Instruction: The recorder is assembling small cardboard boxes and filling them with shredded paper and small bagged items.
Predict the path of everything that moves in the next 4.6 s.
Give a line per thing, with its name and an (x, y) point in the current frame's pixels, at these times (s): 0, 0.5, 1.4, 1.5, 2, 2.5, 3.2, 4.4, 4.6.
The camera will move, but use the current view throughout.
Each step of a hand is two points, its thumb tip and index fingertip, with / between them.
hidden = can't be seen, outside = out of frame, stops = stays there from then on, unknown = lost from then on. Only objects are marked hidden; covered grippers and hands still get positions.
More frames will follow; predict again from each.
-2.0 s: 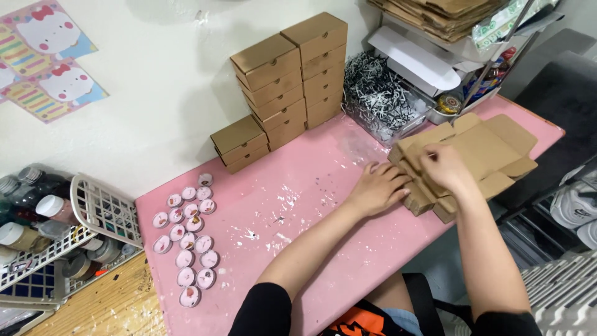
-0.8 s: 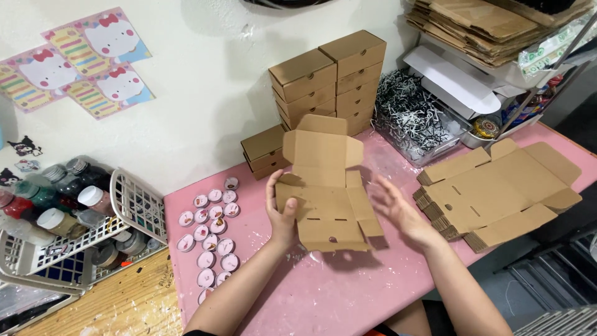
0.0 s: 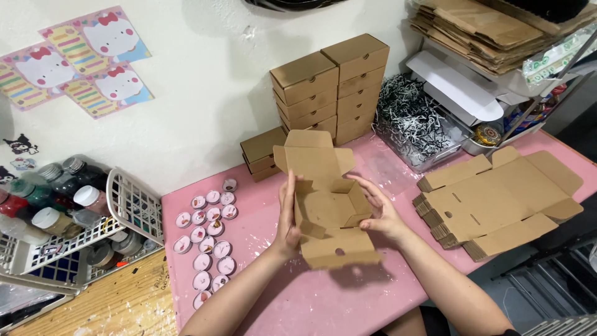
brown cardboard mailer box: (326, 203) (324, 196) (331, 191) (332, 189) (347, 200) (351, 190) stops
clump of black and white shredded paper: hidden hidden hidden hidden hidden hidden (436, 112) (373, 87) (355, 131)
left hand: (299, 234)/(289, 172) (317, 236)/(300, 212) (313, 222)/(304, 196) (315, 221)/(304, 198) (324, 213)/(309, 190) (382, 170)/(378, 152) (425, 117)/(429, 112) (374, 86)/(387, 85) (347, 133)/(357, 127)
right hand: (359, 225)/(353, 175) (371, 217)/(349, 184) (351, 217)/(355, 188) (352, 213)/(361, 182) (364, 197)/(363, 187) (418, 126)/(440, 99) (435, 135)/(452, 99) (426, 133)/(429, 116) (422, 140)/(416, 112)

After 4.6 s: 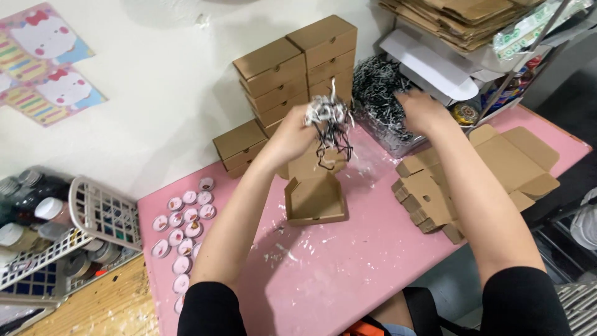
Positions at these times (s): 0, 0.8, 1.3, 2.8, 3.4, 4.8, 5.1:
clump of black and white shredded paper: (329, 119) (314, 202) (312, 203) (321, 204) (321, 208) (299, 219) (299, 219)
small clear plastic bag: hidden hidden hidden (356, 161) (366, 159) (302, 204) (301, 208)
left hand: (321, 123)/(332, 115) (308, 208)/(301, 194) (306, 200)/(300, 187) (324, 213)/(318, 206) (324, 202)/(322, 186) (300, 202)/(295, 197) (299, 202)/(294, 197)
right hand: (404, 123)/(396, 94) (325, 193)/(316, 181) (325, 199)/(321, 187) (358, 164)/(350, 160) (376, 169)/(377, 161) (320, 201)/(317, 182) (316, 208)/(314, 189)

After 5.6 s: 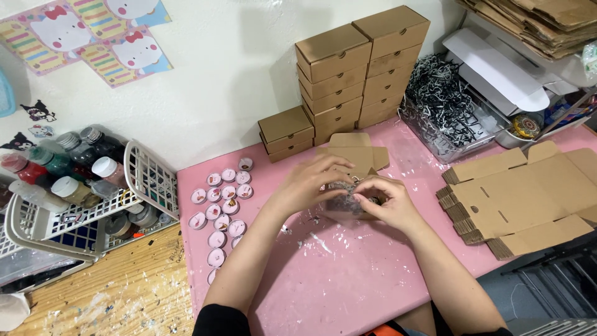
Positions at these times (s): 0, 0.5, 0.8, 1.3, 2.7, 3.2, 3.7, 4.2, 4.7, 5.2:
small clear plastic bag: (345, 199) (347, 203) (347, 202) (335, 187) (271, 134) (279, 138) (322, 187) (329, 200) (335, 170) (358, 164)
pink tealight candle: (244, 191) (244, 191) (244, 191) (244, 191) (244, 191) (258, 202) (317, 169) (327, 189) (334, 183) (370, 169)
left hand: (346, 194)/(349, 180) (346, 197)/(345, 188) (345, 198)/(344, 188) (326, 176)/(323, 173) (268, 142)/(266, 138) (277, 149)/(273, 144) (317, 196)/(318, 186) (321, 190)/(320, 184) (324, 162)/(320, 157) (340, 169)/(331, 153)
right hand: (357, 198)/(358, 195) (357, 200)/(355, 185) (358, 200)/(355, 183) (355, 197)/(350, 193) (261, 203)/(265, 182) (267, 212)/(265, 198) (333, 175)/(312, 150) (336, 179)/(319, 169) (352, 183)/(344, 162) (383, 166)/(380, 152)

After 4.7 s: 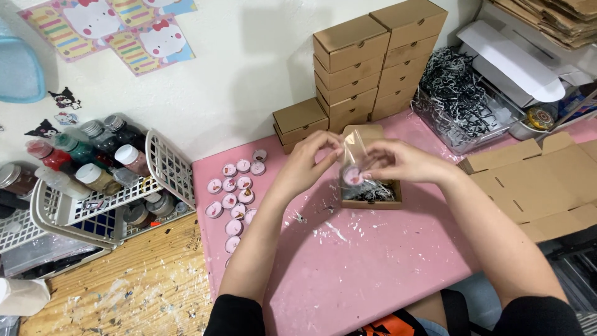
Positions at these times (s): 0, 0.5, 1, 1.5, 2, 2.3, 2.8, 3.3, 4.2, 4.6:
brown cardboard mailer box: (370, 179) (370, 179) (370, 179) (372, 172) (382, 168) (388, 167) (382, 163) (383, 164) (328, 143) (301, 108)
small clear plastic bag: (353, 163) (375, 158) (367, 181) (368, 183) (379, 180) (379, 180) hidden hidden hidden hidden
pink tealight candle: (353, 175) (387, 163) (376, 184) (374, 186) (384, 183) (384, 183) hidden hidden hidden hidden
left hand: (342, 154)/(338, 150) (355, 163)/(347, 148) (343, 187)/(335, 182) (351, 206)/(338, 165) (362, 208)/(355, 164) (372, 199)/(348, 149) (366, 186)/(343, 149) (364, 179)/(350, 151) (318, 168)/(304, 127) (302, 128)/(271, 100)
right hand: (369, 177)/(360, 156) (399, 161)/(396, 147) (383, 183)/(381, 172) (393, 174)/(394, 166) (406, 164)/(397, 165) (408, 166)/(414, 152) (383, 184)/(399, 153) (390, 181)/(391, 158) (381, 185)/(378, 164) (319, 148)/(311, 119)

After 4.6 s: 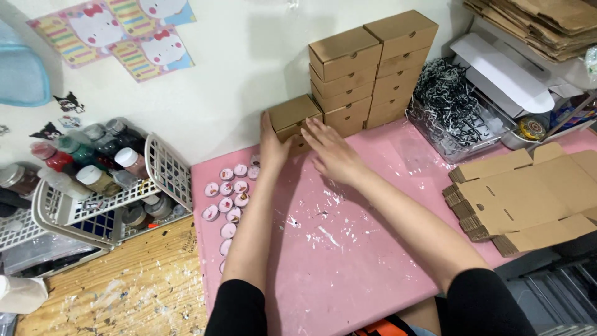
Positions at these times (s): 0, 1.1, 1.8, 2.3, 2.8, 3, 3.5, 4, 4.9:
brown cardboard mailer box: (532, 196) (555, 191) (569, 161) (401, 160) (369, 176) (368, 179) (381, 187) (365, 174) (369, 180)
left hand: (295, 136)/(265, 109) (446, 184)/(454, 174) (472, 206)/(475, 196) (371, 182)/(352, 133) (330, 183)/(314, 156) (332, 185)/(317, 159) (341, 223)/(339, 162) (350, 202)/(339, 171) (348, 207)/(345, 187)
right hand: (311, 157)/(303, 128) (471, 186)/(474, 184) (528, 169)/(526, 165) (393, 225)/(379, 209) (446, 219)/(411, 158) (429, 221)/(411, 164) (400, 203)/(410, 166) (385, 207)/(393, 175) (380, 206)/(392, 178)

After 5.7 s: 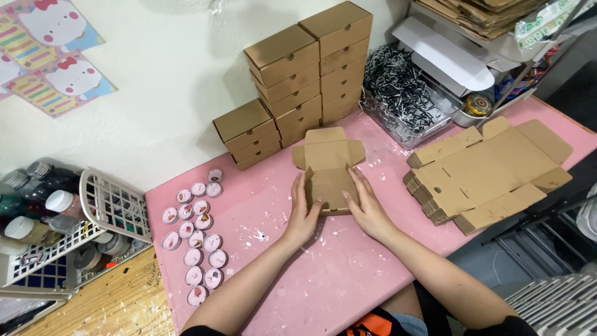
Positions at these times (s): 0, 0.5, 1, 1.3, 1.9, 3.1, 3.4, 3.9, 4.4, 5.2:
brown cardboard mailer box: (329, 182) (339, 173) (339, 173) (339, 173) (339, 173) (321, 190) (323, 185) (324, 181) (324, 182) (323, 176)
clump of black and white shredded paper: hidden hidden (419, 100) (424, 91) (358, 64) (318, 199) (325, 192) (329, 189) (335, 199) (332, 189)
left hand: (320, 198)/(302, 172) (373, 152)/(372, 128) (423, 121)/(417, 81) (416, 97)/(419, 86) (357, 64)/(364, 60) (309, 197)/(313, 181) (312, 201)/(313, 192) (312, 183)/(312, 184) (325, 198)/(323, 190) (322, 197)/(323, 192)
right hand: (346, 197)/(351, 169) (410, 111)/(415, 83) (421, 96)/(423, 87) (422, 106)/(433, 73) (427, 112)/(424, 105) (327, 206)/(321, 191) (337, 189)/(329, 180) (336, 195)/(332, 184) (344, 197)/(335, 195) (337, 213)/(333, 201)

